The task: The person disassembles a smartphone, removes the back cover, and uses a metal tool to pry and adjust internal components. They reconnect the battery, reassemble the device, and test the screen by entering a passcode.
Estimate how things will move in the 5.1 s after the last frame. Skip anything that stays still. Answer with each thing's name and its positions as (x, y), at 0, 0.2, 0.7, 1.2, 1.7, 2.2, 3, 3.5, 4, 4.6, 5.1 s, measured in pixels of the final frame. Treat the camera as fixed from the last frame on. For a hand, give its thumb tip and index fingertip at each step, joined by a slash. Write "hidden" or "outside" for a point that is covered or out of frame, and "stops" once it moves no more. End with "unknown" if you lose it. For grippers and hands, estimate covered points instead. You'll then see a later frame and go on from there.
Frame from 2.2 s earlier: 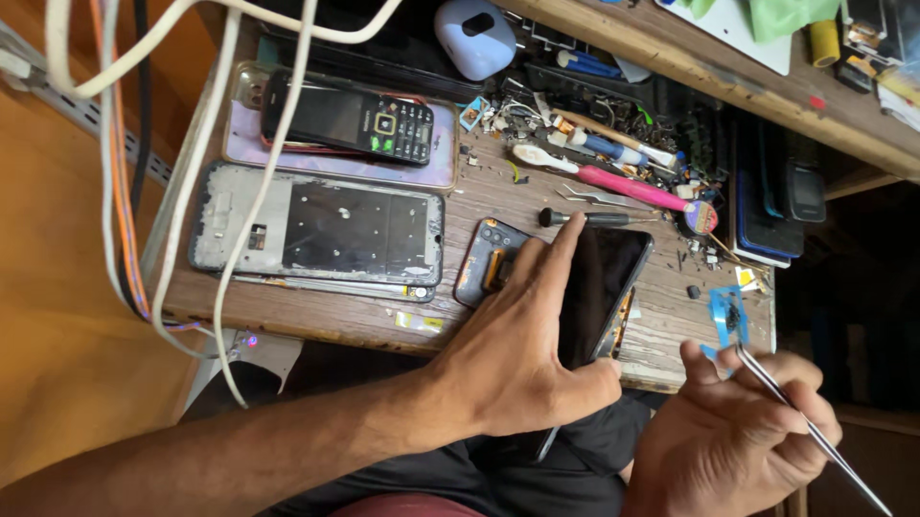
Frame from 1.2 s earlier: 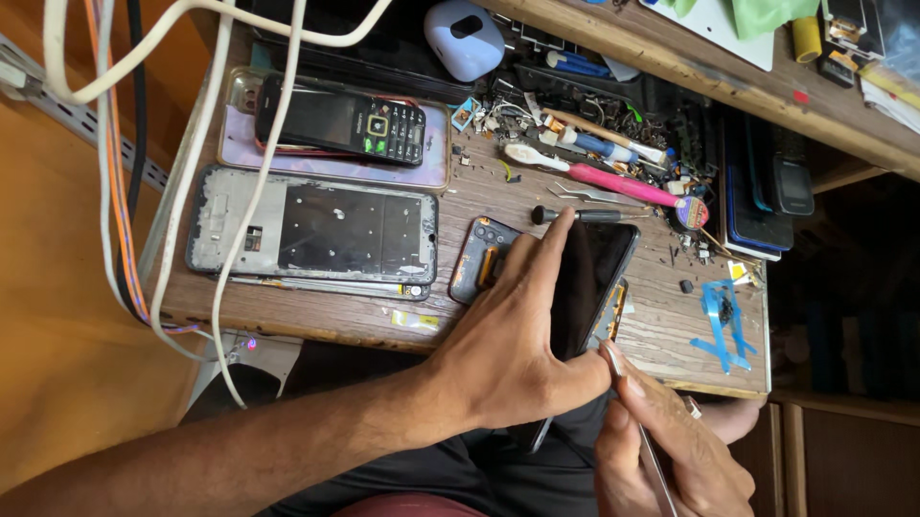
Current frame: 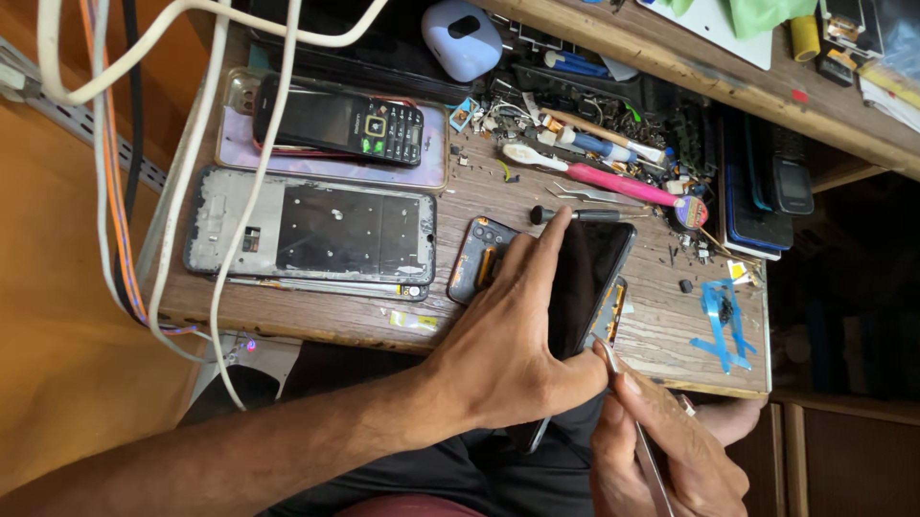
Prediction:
metal tweezers: (638, 432) (637, 433) (634, 430) (638, 430) (637, 430) (635, 431) (635, 430) (713, 422) (693, 421) (713, 377) (681, 303)
right hand: (608, 382)/(624, 369) (613, 382)/(630, 367) (617, 381)/(637, 364) (622, 416)/(643, 376) (614, 414)/(637, 366) (614, 399)/(646, 366) (617, 388)/(645, 362) (755, 379)/(726, 344) (698, 402)/(702, 384) (688, 354)/(707, 364) (649, 326)/(655, 291)

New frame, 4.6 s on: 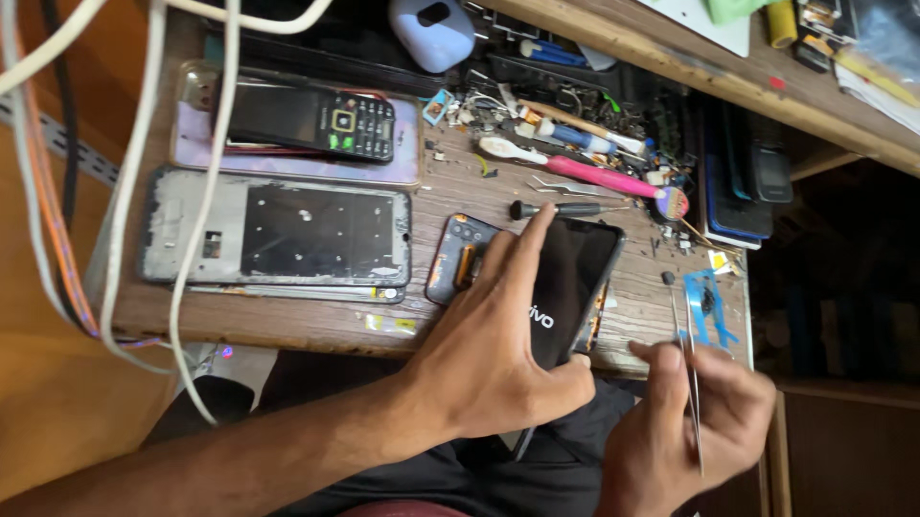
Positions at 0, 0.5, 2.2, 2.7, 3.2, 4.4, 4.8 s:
black Vivo smartphone: (555, 325) (552, 324) (557, 516) outside outside outside outside
metal tweezers: (690, 376) (652, 303) outside stops
left hand: (579, 370)/(535, 202) (576, 367)/(534, 207) outside/(549, 308) outside/(711, 341) outside/(668, 445) unknown
right hand: (671, 348)/(690, 358) (633, 320)/(638, 284) unknown

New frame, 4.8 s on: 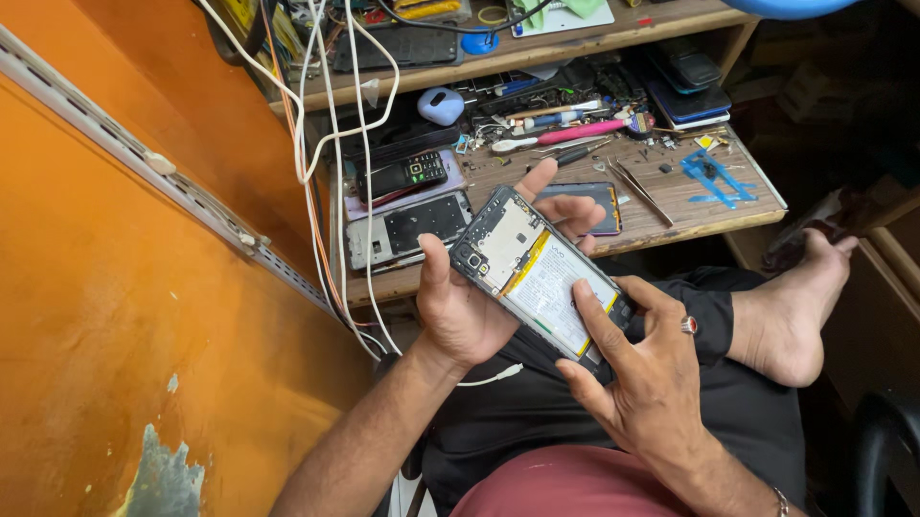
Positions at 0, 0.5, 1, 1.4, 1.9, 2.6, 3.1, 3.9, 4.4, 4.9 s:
black Vivo smartphone: (546, 281) (557, 262) (580, 247) (574, 250) (572, 256) (539, 237) (532, 236) (499, 221) (494, 218) (486, 213)
left hand: (411, 243)/(552, 165) (433, 218)/(548, 172) (475, 202)/(556, 191) (490, 214)/(552, 201) (504, 225)/(601, 211) (471, 203)/(582, 212) (465, 199)/(568, 203) (432, 195)/(527, 181) (428, 197)/(524, 180) (422, 193)/(513, 178)
right hand: (559, 364)/(582, 289) (602, 340)/(584, 279) (640, 276)/(564, 296) (632, 280)/(555, 299) (626, 286)/(551, 309) (618, 287)/(530, 305) (611, 285)/(541, 313) (587, 316)/(539, 338) (605, 296)/(598, 263) (598, 268)/(621, 217)

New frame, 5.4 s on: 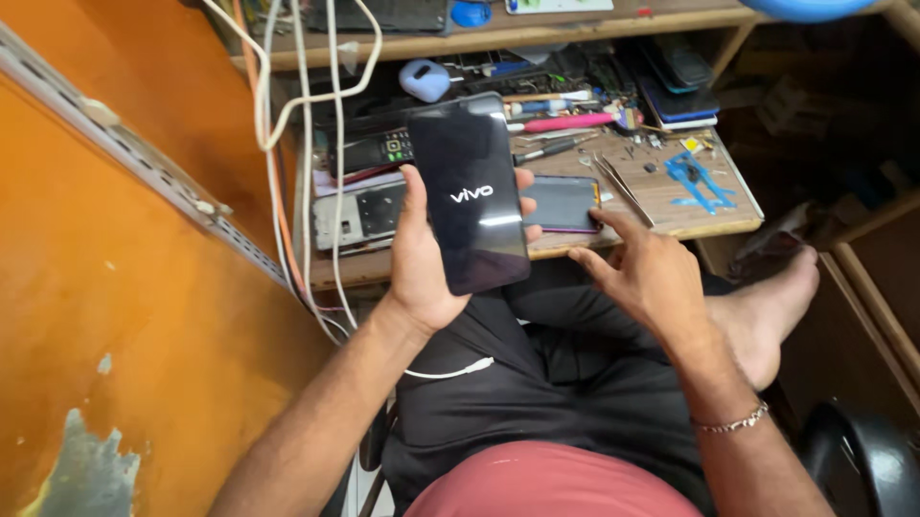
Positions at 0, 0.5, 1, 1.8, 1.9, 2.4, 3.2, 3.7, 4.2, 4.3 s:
black Vivo smartphone: (469, 195) (464, 217) (468, 230) (466, 235) (465, 233) (468, 235) (472, 237) (476, 226) stops
left hand: (399, 166)/(503, 162) (404, 172)/(502, 177) (415, 178)/(503, 207) (414, 180)/(502, 157) (413, 180)/(502, 157) (412, 176)/(505, 208) (419, 175)/(510, 198) (417, 174)/(517, 200) (416, 173)/(513, 211) (416, 174)/(512, 210)
right hand: (574, 256)/(597, 215) (597, 241)/(583, 212) (550, 271)/(542, 243) (530, 279)/(526, 241) (528, 281)/(526, 241) (531, 282)/(530, 247) (530, 285)/(534, 245) (547, 282)/(542, 239) (486, 355)/(539, 225) (486, 353)/(536, 227)

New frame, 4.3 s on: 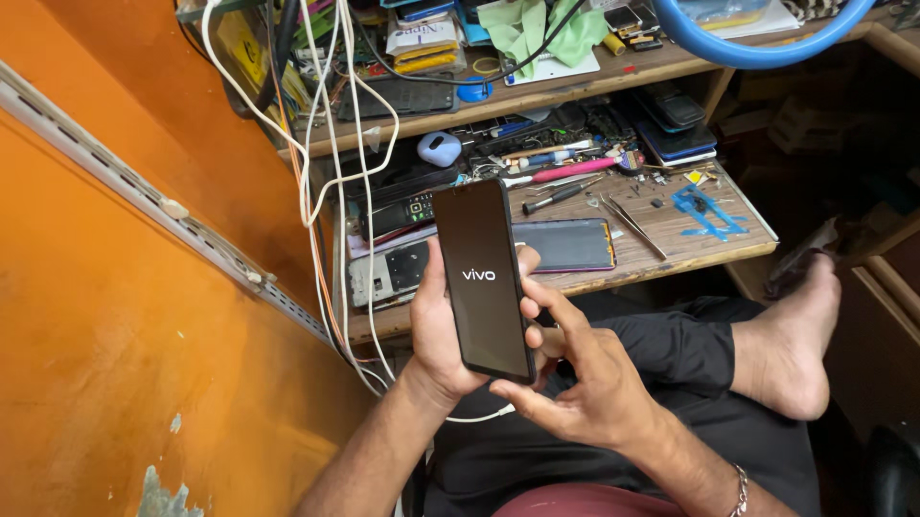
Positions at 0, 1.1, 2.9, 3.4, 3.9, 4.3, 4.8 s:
black Vivo smartphone: (482, 279) (490, 281) hidden hidden (476, 259) (461, 279) (472, 275)
left hand: (426, 237)/(511, 261) (433, 238)/(516, 272) (898, 260)/(914, 293) (873, 271)/(908, 311) (697, 210)/(811, 254) (403, 246)/(500, 245) (407, 240)/(503, 248)

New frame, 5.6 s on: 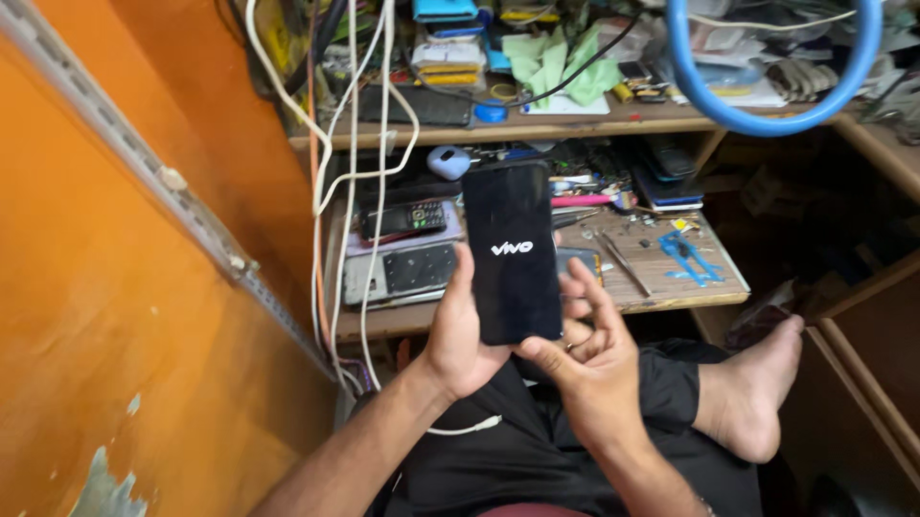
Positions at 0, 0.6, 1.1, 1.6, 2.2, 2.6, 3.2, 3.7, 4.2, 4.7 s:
black Vivo smartphone: (512, 253) (503, 260) (590, 325) (593, 332) (597, 335) (592, 331) (582, 323) (535, 272) stops
left hand: (452, 244)/(551, 241) (447, 242)/(556, 250) (596, 386)/(586, 281) (593, 391)/(580, 292) (593, 398)/(570, 309) (591, 391)/(587, 306) (587, 384)/(572, 295) (477, 257)/(565, 286) stops
right hand: (525, 344)/(572, 262) (665, 427)/(698, 298) (761, 331)/(643, 257) (750, 326)/(642, 267) (752, 330)/(644, 269) (751, 328)/(644, 267) (735, 322)/(634, 264) (670, 304)/(605, 273) (632, 310)/(581, 282) (623, 311)/(578, 286)

